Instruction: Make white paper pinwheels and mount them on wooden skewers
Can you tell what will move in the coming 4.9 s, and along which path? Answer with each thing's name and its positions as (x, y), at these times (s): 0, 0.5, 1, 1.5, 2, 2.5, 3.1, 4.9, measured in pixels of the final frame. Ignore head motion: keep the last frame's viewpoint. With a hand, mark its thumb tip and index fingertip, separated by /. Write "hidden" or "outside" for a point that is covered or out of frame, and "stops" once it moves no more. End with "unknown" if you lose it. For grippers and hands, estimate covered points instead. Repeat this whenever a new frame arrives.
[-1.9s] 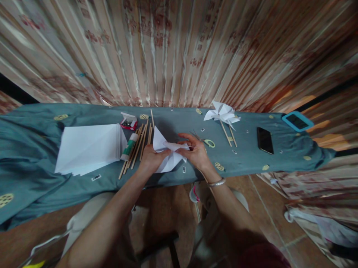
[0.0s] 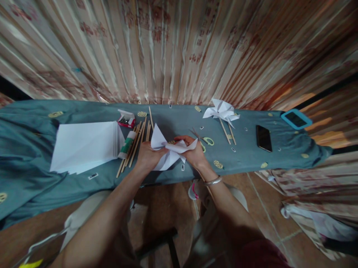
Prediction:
white paper pinwheel: (168, 148) (170, 147) (172, 151) (200, 138) (208, 138) (213, 141) (201, 176) (197, 169)
wooden skewer: (152, 123) (152, 123) (152, 123) (152, 123) (170, 151) (182, 148) (195, 153) hidden
right hand: (172, 150)/(174, 140) (174, 148)/(175, 139) (175, 150)/(177, 141) (203, 140)/(205, 133) (213, 139)/(214, 132) (216, 142)/(217, 134) (210, 171)/(208, 156) (205, 168)/(214, 146)

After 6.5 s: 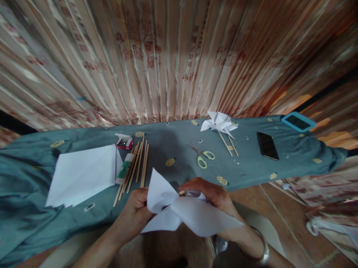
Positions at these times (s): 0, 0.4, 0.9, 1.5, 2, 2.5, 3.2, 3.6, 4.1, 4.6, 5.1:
white paper pinwheel: (176, 208) (176, 219) (175, 228) (173, 206) (176, 188) (171, 186) (174, 184) (175, 181) (167, 190) (163, 191) (163, 190)
wooden skewer: hidden hidden hidden hidden hidden hidden hidden hidden (157, 249) (161, 244) (162, 243)
left hand: (169, 199)/(164, 214) (167, 216)/(171, 218) (165, 222)/(166, 237) (164, 204)/(165, 221) (173, 197)/(171, 204) (162, 194)/(167, 203) (171, 194)/(168, 201) (171, 195)/(173, 199) (166, 218)/(171, 214) (164, 221)/(168, 222) (165, 218)/(169, 224)
right hand: (186, 207)/(179, 192) (185, 215)/(180, 203) (189, 227)/(179, 205) (183, 208)/(176, 195) (181, 186)/(179, 182) (175, 184)/(174, 180) (175, 184)/(176, 179) (177, 182)/(175, 175) (167, 189)/(166, 183) stops

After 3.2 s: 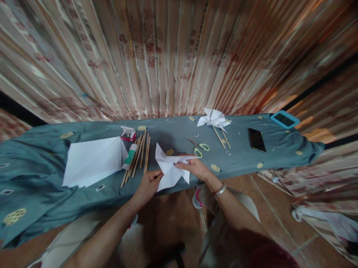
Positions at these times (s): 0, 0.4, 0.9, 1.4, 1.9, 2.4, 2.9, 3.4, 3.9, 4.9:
white paper pinwheel: (173, 167) (174, 165) (167, 174) (164, 175) (164, 174) (164, 174) (164, 174) (162, 169) (167, 151) (175, 131)
wooden skewer: hidden hidden (159, 219) (163, 214) (164, 214) (163, 212) (165, 213) (162, 211) (164, 192) (165, 161)
left hand: (171, 175)/(169, 182) (171, 175)/(172, 180) (167, 194)/(170, 194) (165, 195)/(168, 199) (166, 194)/(169, 200) (166, 192)/(167, 203) (167, 192)/(170, 200) (167, 193)/(167, 196) (170, 171)/(175, 178) (173, 153)/(170, 148)
right hand: (175, 165)/(175, 164) (176, 164)/(174, 161) (167, 173)/(166, 169) (166, 175)/(167, 170) (166, 174)/(166, 169) (166, 173)/(170, 170) (166, 174)/(167, 170) (161, 168)/(162, 166) (182, 140)/(175, 145) (195, 128)/(189, 134)

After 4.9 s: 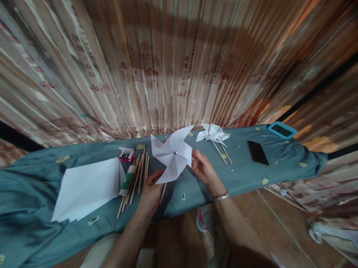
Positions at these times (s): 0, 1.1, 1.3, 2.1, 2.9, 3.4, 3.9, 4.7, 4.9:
white paper pinwheel: (175, 153) (162, 141) (165, 142) (185, 154) (179, 153) (171, 149) (177, 153) (171, 150) (170, 150)
wooden skewer: (166, 185) (163, 174) (163, 176) (172, 187) (170, 185) (168, 179) (166, 182) (163, 185) (162, 186)
left hand: (174, 177)/(171, 171) (166, 173)/(164, 170) (167, 174)/(165, 171) (175, 184)/(175, 180) (174, 184)/(174, 181) (171, 180)/(170, 175) (168, 183)/(169, 179) stops
right hand: (195, 150)/(189, 155) (162, 184)/(161, 187) (179, 171)/(180, 176) (199, 152)/(197, 149) (191, 163)/(185, 160) (180, 177)/(176, 173) (200, 154)/(195, 154) (182, 182)/(174, 181) (202, 160)/(198, 163)

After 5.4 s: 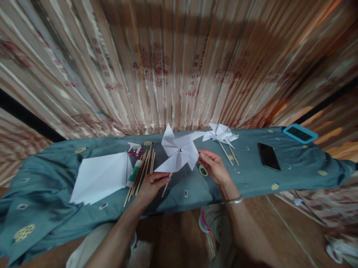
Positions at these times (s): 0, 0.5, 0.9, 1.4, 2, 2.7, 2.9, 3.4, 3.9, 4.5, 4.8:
white paper pinwheel: (180, 150) (179, 148) (178, 148) (163, 138) (171, 132) (210, 131) (211, 132) (211, 133) stops
wooden skewer: (169, 177) (170, 174) (170, 176) (166, 168) (177, 159) (215, 146) (215, 146) (217, 148) stops
left hand: (172, 178)/(172, 176) (171, 177)/(172, 175) (173, 177)/(174, 174) (170, 171)/(169, 166) (174, 170)/(172, 163) (176, 171)/(175, 166) (176, 172)/(175, 166) (183, 182)/(183, 176) (147, 181)/(152, 179) (112, 190)/(116, 183) (108, 187)/(113, 184)
right hand: (200, 154)/(196, 152) (194, 161)/(191, 162) (183, 164)/(180, 168) (173, 175)/(172, 175) (179, 180)/(178, 181) (219, 158)/(219, 161) (219, 157)/(220, 159) (223, 157)/(225, 158) (166, 181)/(161, 178) (163, 186)/(159, 181) (163, 185)/(159, 181)

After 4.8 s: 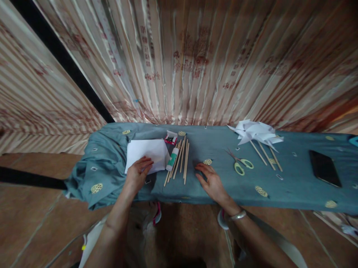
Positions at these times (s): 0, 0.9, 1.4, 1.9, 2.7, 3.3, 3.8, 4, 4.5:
square white paper sheet: (146, 155) (149, 155) (160, 141) (217, 172) (212, 171) (210, 173) stops
left hand: (152, 165)/(154, 164) (147, 162)/(148, 161) (161, 152)/(156, 149) (219, 193)/(224, 191) (208, 181)/(209, 175) (193, 185)/(201, 175) (205, 203)/(211, 186) (205, 202)/(211, 185) (206, 200)/(209, 184)
right hand: (198, 174)/(193, 169) (198, 173)/(194, 169) (211, 162)/(208, 156) (241, 167)/(238, 157) (224, 177)/(220, 179) (220, 172)/(220, 175) (220, 172)/(214, 166) stops

